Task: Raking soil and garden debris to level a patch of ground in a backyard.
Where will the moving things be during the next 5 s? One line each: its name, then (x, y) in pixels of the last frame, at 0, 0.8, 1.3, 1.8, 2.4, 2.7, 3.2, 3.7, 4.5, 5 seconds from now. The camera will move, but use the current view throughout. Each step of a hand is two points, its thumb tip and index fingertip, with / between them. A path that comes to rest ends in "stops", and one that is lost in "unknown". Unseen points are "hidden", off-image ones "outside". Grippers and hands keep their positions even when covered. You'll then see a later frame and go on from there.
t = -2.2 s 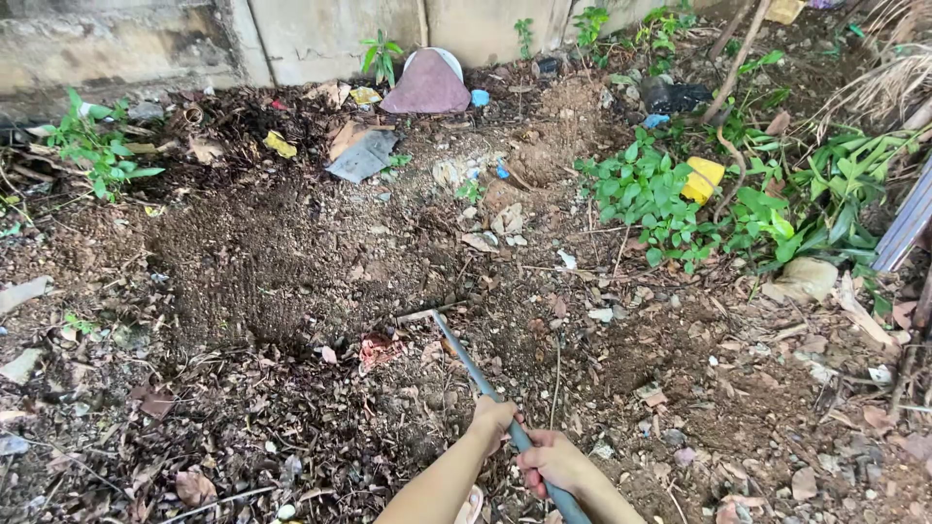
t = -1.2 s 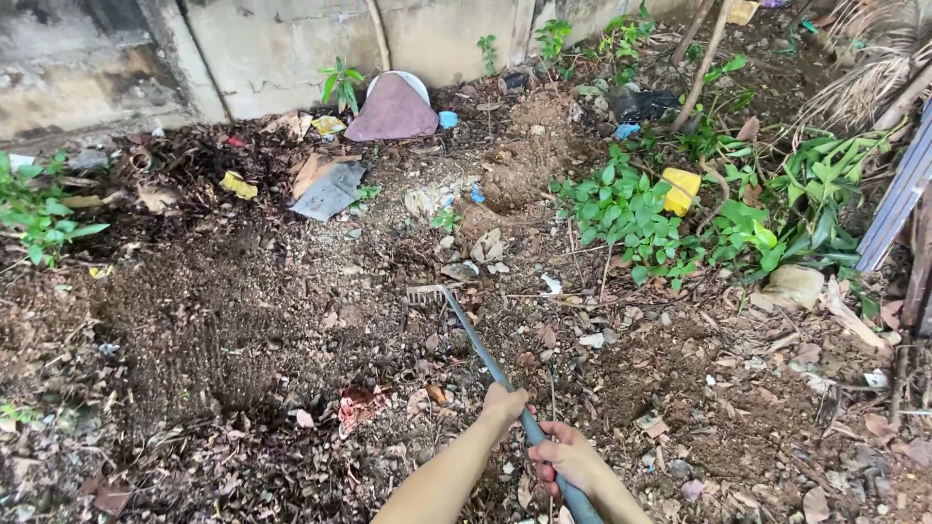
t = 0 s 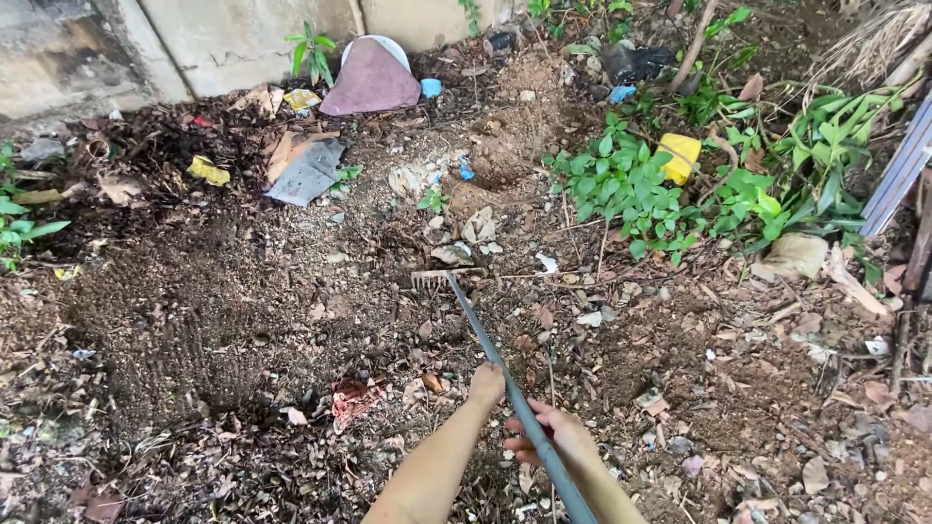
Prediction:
metal rake with grey-green handle: (492, 354) (482, 353) (484, 371) (489, 392) (488, 435) (492, 453) (495, 493) outside outside outside
left hand: (496, 364)/(499, 370) (515, 422)/(518, 386) (520, 439)/(523, 408) (525, 461)/(528, 430) (528, 494)/(527, 468) (532, 511)/(530, 484) outside outside outside outside
right hand: (541, 418)/(527, 399) (506, 441)/(512, 434) (511, 466)/(515, 460) (520, 500)/(524, 494) outside outside outside outside outside outside

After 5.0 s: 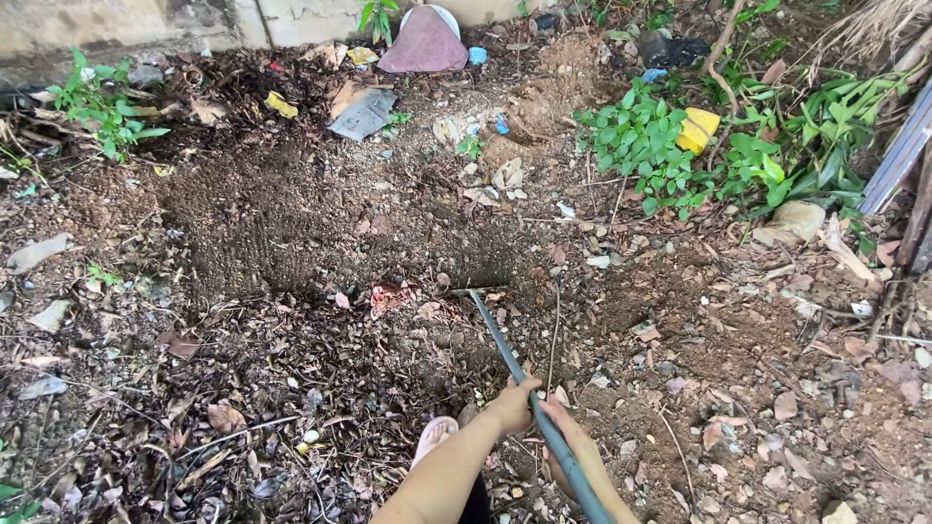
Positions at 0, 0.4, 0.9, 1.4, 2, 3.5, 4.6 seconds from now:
metal rake with grey-green handle: (504, 349) (502, 351) (503, 333) (476, 272) (447, 229) (437, 239) (425, 302)
left hand: (536, 420)/(539, 383) (526, 421)/(539, 397) (538, 398)/(538, 377) (509, 326)/(505, 309) (474, 276)/(473, 260) (461, 296)/(463, 277) (440, 366)/(453, 341)
right hand: (551, 440)/(544, 405) (534, 414)/(535, 424) (535, 408)/(538, 408) (504, 338)/(503, 338) (467, 278)/(469, 279) (456, 285)/(457, 288) (448, 356)/(446, 364)

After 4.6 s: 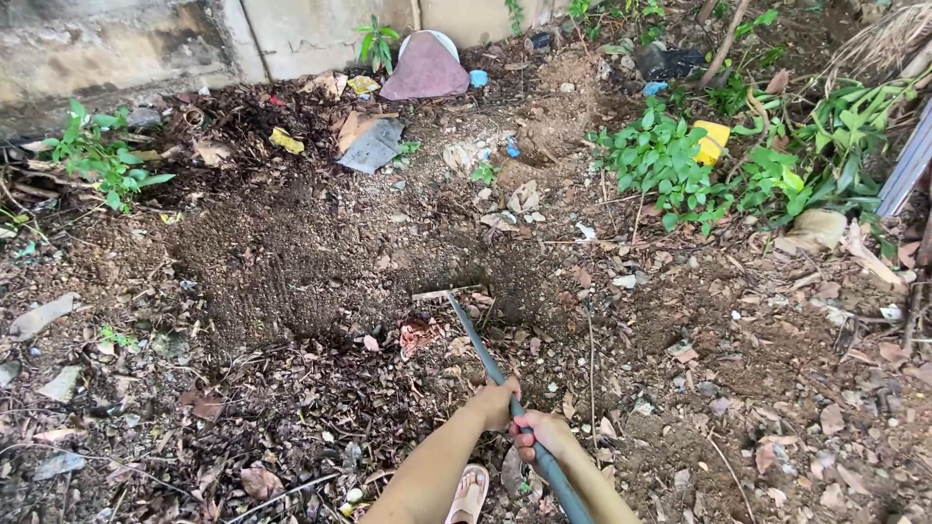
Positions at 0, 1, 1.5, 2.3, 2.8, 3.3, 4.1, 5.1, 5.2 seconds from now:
metal rake with grey-green handle: (485, 357) (493, 411) (492, 422) (486, 450) (491, 456) (492, 451) (525, 416) (598, 349) (606, 343)
left hand: (506, 425)/(515, 396) (514, 477)/(525, 452) (516, 495)/(525, 468) outside/(522, 501) (513, 522)/(518, 466) (515, 516)/(523, 476) (561, 465)/(560, 449) (620, 405)/(618, 385) (626, 402)/(625, 382)
right hand: (519, 417)/(518, 426) (529, 487)/(529, 502) (532, 503)/(531, 518) outside outside outside (577, 503)/(570, 487) (625, 426)/(617, 413) (633, 422)/(627, 406)

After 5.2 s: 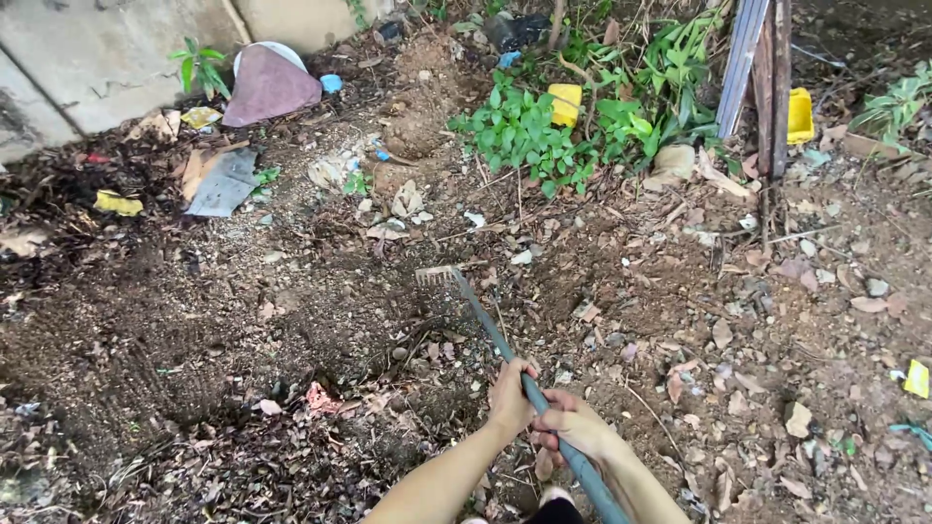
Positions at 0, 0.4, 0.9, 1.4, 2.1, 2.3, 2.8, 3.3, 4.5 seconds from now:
metal rake with grey-green handle: (499, 342) (528, 299) (547, 254) (538, 247) (548, 239) (545, 244) (545, 265) (545, 288) (561, 361)
left hand: (535, 394)/(529, 374) (563, 343)/(559, 329) (578, 291)/(571, 278) (562, 282)/(560, 266) (587, 293)/(577, 256) (572, 272)/(576, 280) (576, 310)/(579, 306) (581, 326)/(575, 313) (593, 426)/(596, 411)
right hand: (539, 420)/(532, 403) (575, 362)/(566, 352) (590, 297)/(579, 293) (574, 278)/(570, 279) (595, 290)/(596, 284) (591, 286)/(591, 286) (592, 307)/(593, 308) (597, 341)/(598, 344) (614, 438)/(617, 438)

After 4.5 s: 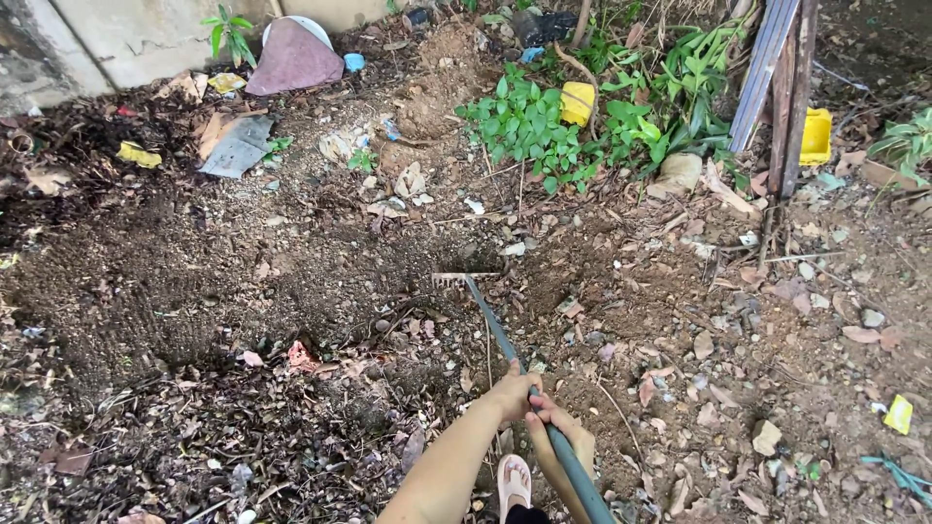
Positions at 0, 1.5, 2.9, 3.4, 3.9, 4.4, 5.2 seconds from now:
metal rake with grey-green handle: (504, 342) (506, 391) (534, 306) (548, 270) (553, 239) stops
left hand: (533, 409)/(537, 396) (530, 462)/(543, 446) (575, 337)/(553, 332) (585, 297)/(568, 296) (587, 268)/(571, 272) (569, 254)/(564, 249) (572, 264)/(576, 260)
right hand: (531, 417)/(536, 417) (574, 489)/(556, 461) (580, 366)/(580, 360) (597, 318)/(595, 314) (594, 279)/(595, 279) (582, 263)/(586, 264) (582, 275)/(586, 272)

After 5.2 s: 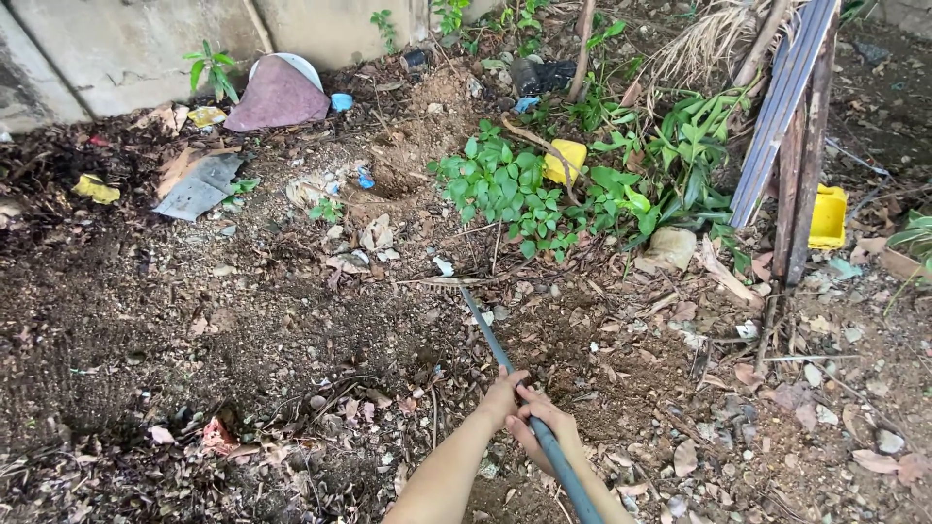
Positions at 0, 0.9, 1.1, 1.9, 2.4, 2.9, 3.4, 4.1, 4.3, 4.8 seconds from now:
metal rake with grey-green handle: (495, 348) (493, 371) (491, 380) (459, 439) (445, 486) outside outside outside outside outside
left hand: (521, 378)/(528, 370) (521, 393)/(518, 391) (522, 448)/(524, 422) (493, 523)/(499, 489) outside outside outside outside outside outside
right hand: (511, 423)/(518, 419) (511, 450)/(516, 452) (509, 461)/(513, 462) outside outside outside outside outside outside outside

